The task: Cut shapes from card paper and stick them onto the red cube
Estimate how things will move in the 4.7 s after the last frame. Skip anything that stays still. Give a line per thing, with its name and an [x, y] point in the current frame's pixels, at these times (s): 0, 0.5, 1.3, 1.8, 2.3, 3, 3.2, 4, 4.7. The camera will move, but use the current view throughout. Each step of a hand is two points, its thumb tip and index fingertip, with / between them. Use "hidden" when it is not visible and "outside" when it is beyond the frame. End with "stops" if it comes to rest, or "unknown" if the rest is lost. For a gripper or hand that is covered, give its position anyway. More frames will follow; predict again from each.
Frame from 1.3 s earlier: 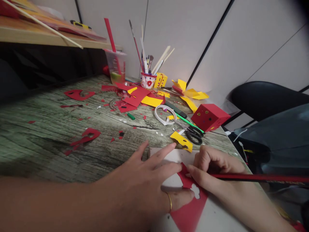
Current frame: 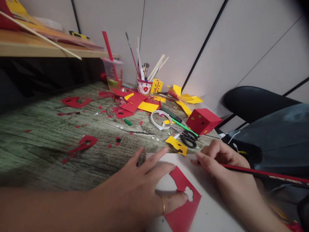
red card piece with cutouts: [183, 201] [179, 197] [188, 196] [180, 187] [183, 191] [184, 167] [178, 162] [181, 201] [174, 179]
black-handled scissors: [187, 139] [187, 139] [187, 139] [187, 139] [187, 139] [190, 140] [200, 131] [200, 145] [194, 142]
left hand: [169, 214]/[190, 198] [159, 215]/[186, 199] [178, 224]/[188, 180] [164, 198]/[175, 191] [168, 194]/[175, 193] [183, 169]/[176, 153] [181, 166]/[176, 149] [173, 187]/[182, 188] [163, 189]/[167, 178]
right hand: [197, 152]/[211, 165] [232, 145]/[228, 141] [242, 165]/[222, 156] [231, 160]/[231, 160] [195, 145]/[196, 149] [189, 133]/[188, 128] [199, 131]/[198, 121] [202, 142]/[203, 139] [221, 156]/[224, 159]

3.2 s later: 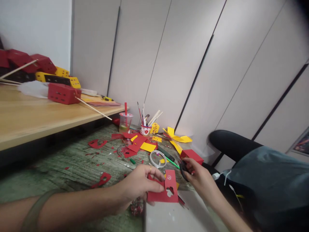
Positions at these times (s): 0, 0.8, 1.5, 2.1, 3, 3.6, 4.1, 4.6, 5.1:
red and black pencil: [182, 201] [182, 201] [200, 171] [212, 208] [197, 198] [190, 197] [189, 198] [188, 189] [188, 188]
red card piece with cutouts: [165, 189] [168, 220] [165, 208] [167, 211] stops
black-handled scissors: [184, 169] [187, 183] [182, 180] stops
left hand: [166, 189]/[165, 181] [163, 209]/[169, 212] [158, 217]/[161, 208] [153, 216]/[163, 228] [153, 220]/[162, 228] [152, 219]/[162, 228] [154, 217]/[161, 227] [155, 219]/[160, 226] outside
right hand: [182, 169]/[181, 161] [187, 179]/[188, 176] [193, 188]/[194, 189] [172, 205]/[184, 208] [169, 205]/[182, 216] [169, 205]/[182, 215] [169, 206]/[182, 215] [171, 202]/[184, 209] [171, 197]/[183, 208]

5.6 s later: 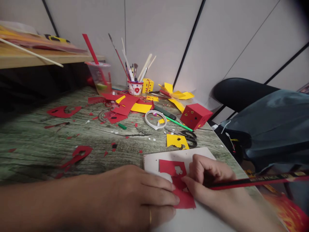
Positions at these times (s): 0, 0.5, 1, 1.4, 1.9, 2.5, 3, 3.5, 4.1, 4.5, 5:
red and black pencil: [249, 182] [241, 183] [236, 183] [233, 183] [235, 194] [231, 193] [229, 193] [229, 193] [234, 183] [230, 189] [230, 191]
left hand: [161, 225]/[176, 214] [161, 220]/[175, 213] [156, 220]/[176, 213] [156, 221]/[173, 215] [153, 214]/[163, 224] [152, 213]/[160, 227] [151, 212]/[160, 228] [152, 212]/[162, 221] [155, 209]/[164, 214] [160, 231]/[169, 226] [163, 222]/[174, 215]
right hand: [185, 175]/[203, 185] [185, 174]/[204, 186] [184, 175]/[204, 187] [183, 174]/[204, 188] [183, 180]/[203, 191] [182, 182]/[202, 196] [180, 181]/[201, 195] [183, 180]/[203, 196] [189, 176]/[214, 188] [184, 179]/[201, 190] [184, 181]/[204, 197]

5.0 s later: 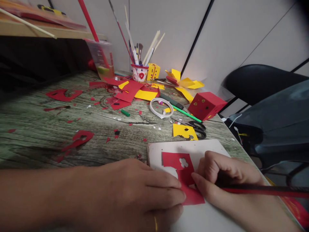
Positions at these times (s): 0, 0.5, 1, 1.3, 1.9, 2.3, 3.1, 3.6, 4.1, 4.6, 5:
red and black pencil: [253, 189] [252, 189] [250, 189] [250, 189] [267, 182] [277, 187] [253, 178] [251, 179] [253, 179] [253, 180] [257, 175]
red card piece with cutouts: [185, 177] [185, 177] [185, 177] [185, 177] [190, 182] [185, 179] [185, 177] stops
left hand: [170, 215]/[182, 208] [168, 221]/[183, 213] [164, 214]/[180, 214] [163, 218]/[181, 216] [173, 202]/[185, 194] [173, 215]/[179, 187] [170, 205]/[178, 188] [172, 205]/[179, 184] [172, 196]/[179, 186] [172, 196]/[178, 186] [172, 201]/[177, 189]
right hand: [193, 174]/[218, 193] [194, 172]/[218, 191] [196, 171]/[220, 191] [195, 172]/[219, 191] [198, 175]/[225, 184] [204, 167]/[228, 177] [193, 163]/[213, 180] [193, 162]/[210, 179] [192, 163]/[214, 179] [194, 163]/[214, 179] [196, 164]/[220, 178]

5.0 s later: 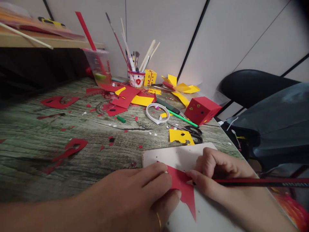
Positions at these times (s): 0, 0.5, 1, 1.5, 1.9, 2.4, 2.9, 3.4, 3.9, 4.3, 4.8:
red and black pencil: [251, 182] [250, 190] [251, 189] [265, 175] [256, 187] [246, 188] [243, 189] [244, 191] [240, 188] stops
left hand: [166, 213]/[173, 198] [166, 213]/[173, 197] [166, 218]/[175, 196] [168, 206]/[176, 197] [166, 210]/[172, 196] [167, 205]/[165, 201] [167, 205]/[169, 197] [166, 210]/[169, 199] [165, 207]/[165, 202] [165, 208]/[166, 203] [165, 212]/[167, 203]
right hand: [191, 171]/[215, 186] [187, 171]/[207, 188] [187, 169]/[208, 187] [203, 155]/[226, 176] [188, 171]/[207, 185] [184, 170]/[204, 188] [186, 169]/[204, 187] [185, 172]/[205, 190] [184, 169]/[204, 186] [184, 169]/[203, 186] [184, 169]/[204, 189]

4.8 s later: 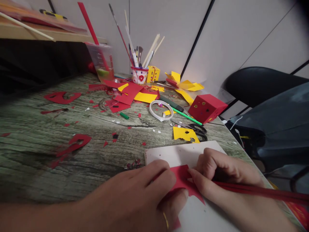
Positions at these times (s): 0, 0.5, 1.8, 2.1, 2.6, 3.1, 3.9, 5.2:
red and black pencil: [251, 191] [251, 189] [247, 189] [245, 189] [247, 186] [245, 189] [261, 169] [268, 155]
red card piece with cutouts: [181, 183] [181, 183] [181, 182] [182, 182] [182, 182] [182, 182] [182, 183] [175, 189]
left hand: [171, 210]/[172, 201] [173, 210]/[173, 198] [170, 200]/[169, 202] [173, 204]/[170, 204] [173, 205]/[172, 202] [174, 208]/[172, 201] [170, 198]/[177, 194] [162, 198]/[184, 174]
right hand: [191, 168]/[211, 189] [190, 169]/[212, 188] [191, 171]/[215, 189] [190, 171]/[215, 189] [191, 170]/[214, 188] [189, 172]/[211, 191] [209, 147]/[234, 166] [291, 133]/outside

